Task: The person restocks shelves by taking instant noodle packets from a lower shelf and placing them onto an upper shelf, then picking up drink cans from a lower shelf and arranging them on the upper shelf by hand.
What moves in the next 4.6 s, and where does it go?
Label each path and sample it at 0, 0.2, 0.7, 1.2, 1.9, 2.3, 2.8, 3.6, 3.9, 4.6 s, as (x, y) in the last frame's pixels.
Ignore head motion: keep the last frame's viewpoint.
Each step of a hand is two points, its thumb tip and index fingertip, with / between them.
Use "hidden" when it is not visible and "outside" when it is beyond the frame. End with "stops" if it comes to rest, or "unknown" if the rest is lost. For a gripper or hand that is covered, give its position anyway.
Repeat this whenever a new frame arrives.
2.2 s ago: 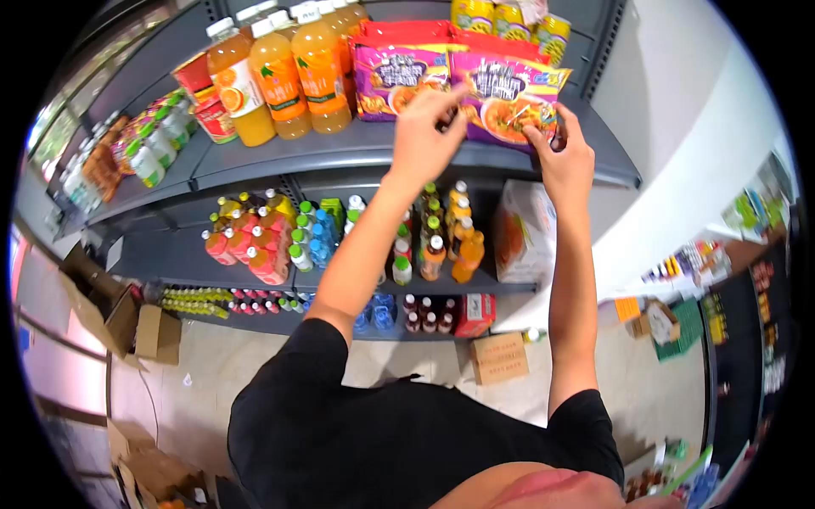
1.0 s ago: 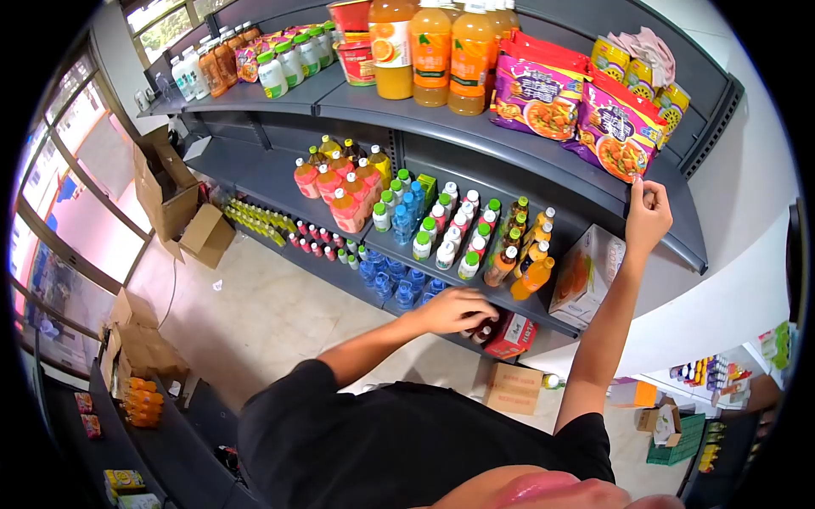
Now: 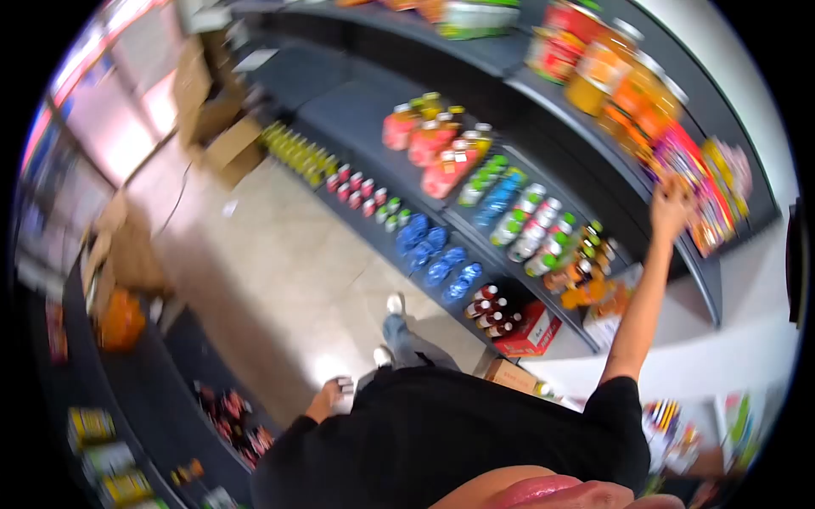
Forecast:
left hand: (343, 376)/(352, 373) (351, 385)/(356, 374) (323, 410)/(325, 410) (290, 445)/(290, 443) (282, 411)/(288, 413) (164, 301)/(161, 294) (68, 334)/(66, 337) (60, 335)/(62, 349) (63, 331)/(70, 343) (66, 337)/(72, 350)
right hand: (660, 183)/(676, 175) (641, 176)/(660, 174) (387, 326)/(392, 327) (247, 327)/(244, 327) (294, 274)/(300, 272) (285, 251)/(287, 252) (222, 270)/(226, 271) (73, 275)/(74, 276) (62, 332)/(57, 333) (68, 333)/(65, 332)

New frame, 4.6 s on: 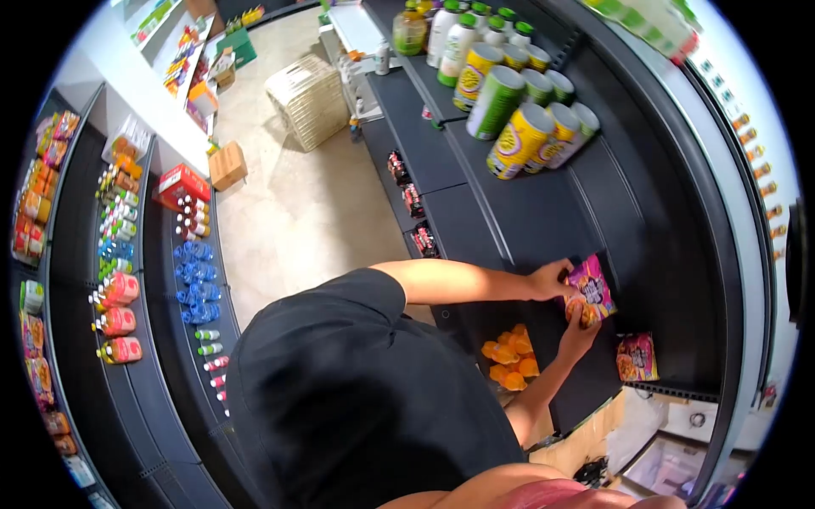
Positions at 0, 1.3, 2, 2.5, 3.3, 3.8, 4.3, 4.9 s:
purple instant noodle packet: (590, 290) (202, 174) (186, 116) (148, 124) (60, 141) (57, 150) stops
left hand: (579, 294)/(573, 276) (200, 190)/(202, 192) (184, 130)/(181, 132) (146, 136)/(141, 140) (67, 140)/(56, 142) (64, 148)/(55, 151) stops
right hand: (579, 304)/(595, 314) (214, 176)/(212, 164) (200, 118)/(201, 109) (163, 121)/(158, 116) (73, 129)/(66, 127) stops

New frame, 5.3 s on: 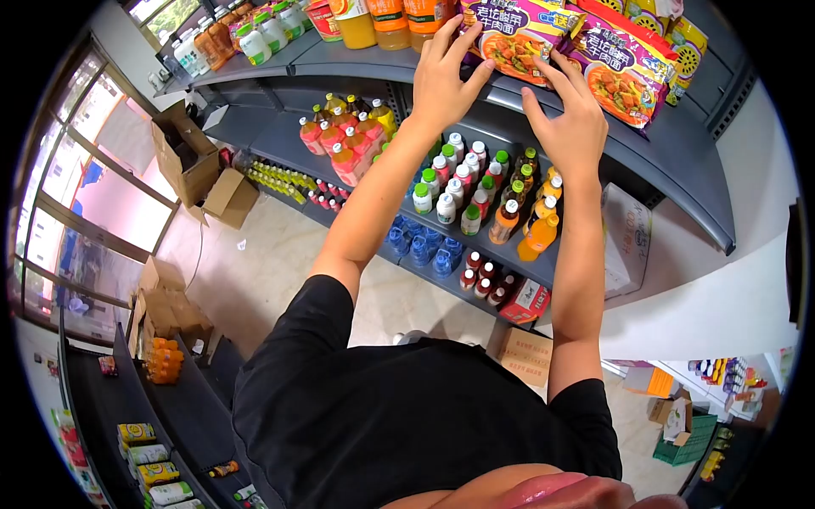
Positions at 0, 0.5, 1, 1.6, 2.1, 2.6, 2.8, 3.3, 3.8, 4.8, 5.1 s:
left hand: (494, 66)/(478, 27) (495, 68)/(480, 28) (494, 69)/(480, 32) (456, 289)/(460, 272) (358, 313)/(357, 308) (314, 338)/(313, 335) (282, 372)/(285, 372) (319, 389)/(325, 388) (174, 353)/(175, 354) (112, 368)/(110, 376) (114, 368)/(111, 377)
right hand: (530, 88)/(537, 59) (530, 87)/(540, 58) (537, 88)/(544, 80) (493, 286)/(495, 288) (467, 284)/(479, 283) (346, 301)/(355, 302) (325, 321)/(334, 317) (277, 307)/(285, 304) (252, 289)/(255, 283) (161, 302)/(164, 302) (128, 307)/(129, 306)

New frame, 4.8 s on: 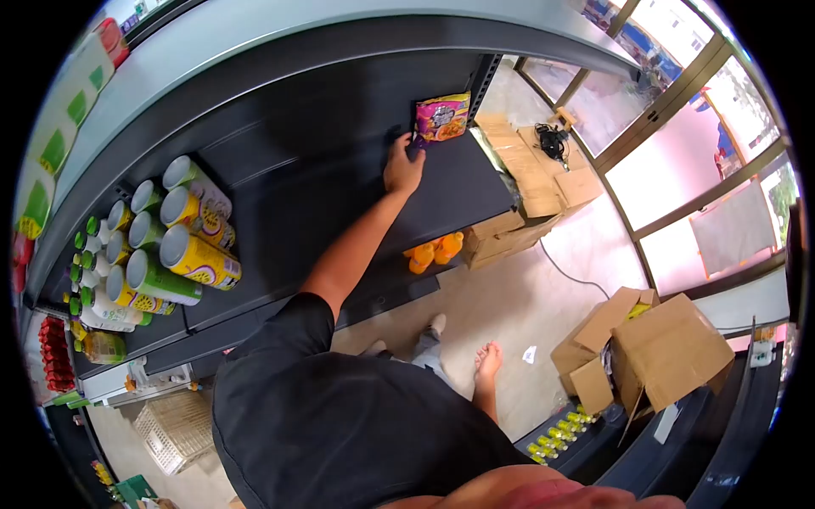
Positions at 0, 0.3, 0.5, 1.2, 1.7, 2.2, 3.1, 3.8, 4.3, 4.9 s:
purple instant noodle packet: (442, 117) (442, 117) (442, 117) (432, 114) (434, 118) (368, 251) outside (171, 487) outside outside
left hand: (421, 152)/(407, 135) (421, 156)/(404, 133) (417, 151)/(400, 132) (430, 147)/(406, 127) (425, 144)/(403, 125) (363, 300)/(337, 306) outside (189, 501)/(188, 506) outside unknown
right hand: (491, 343)/(490, 341) (529, 265)/(531, 264) (517, 164)/(518, 160) (452, 124)/(464, 117) (443, 125)/(457, 118) (385, 265)/(396, 222) outside (175, 479)/(169, 472) outside outside

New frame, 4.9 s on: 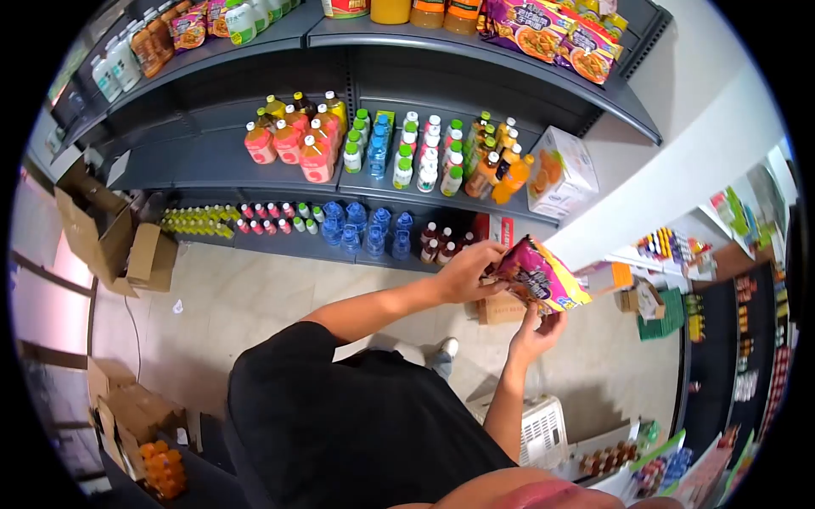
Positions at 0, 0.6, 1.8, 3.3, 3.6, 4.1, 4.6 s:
purple instant noodle packet: (540, 276) (621, 67) (613, 65) (594, 55) stops
left hand: (505, 284)/(500, 262) (595, 66)/(589, 37) (591, 64)/(589, 39) (383, 354)/(380, 353) (392, 338)/(390, 333) (370, 465)/(371, 463) (367, 435)/(369, 435)
right hand: (532, 304)/(557, 299) (614, 84)/(624, 78) (606, 76)/(621, 70) (508, 249)/(507, 245) (366, 272)/(355, 254) unknown

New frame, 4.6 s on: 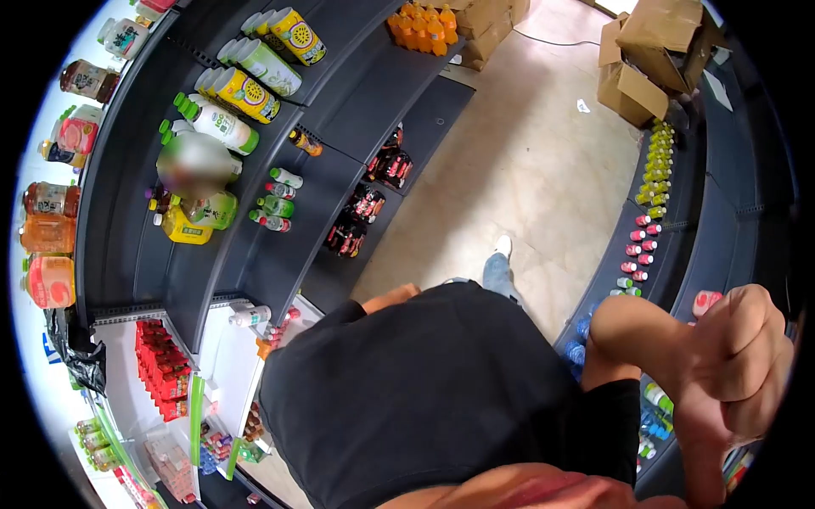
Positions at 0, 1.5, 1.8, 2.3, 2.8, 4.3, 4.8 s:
yellow passion fruit drink can: (299, 36) (293, 33) (296, 39) (347, 44) (355, 147) (445, 463) outside
left hand: (421, 296)/(419, 294) (323, 35)/(286, 45) (320, 35)/(282, 51) (341, 44)/(316, 44) (378, 116)/(345, 135) (438, 470)/(445, 471) outside
right hand: (704, 424)/(727, 390) (284, 10)/outside (288, 28)/(281, 11) (359, 24)/(350, 4) (361, 125)/(328, 129) (448, 452)/(443, 469) outside

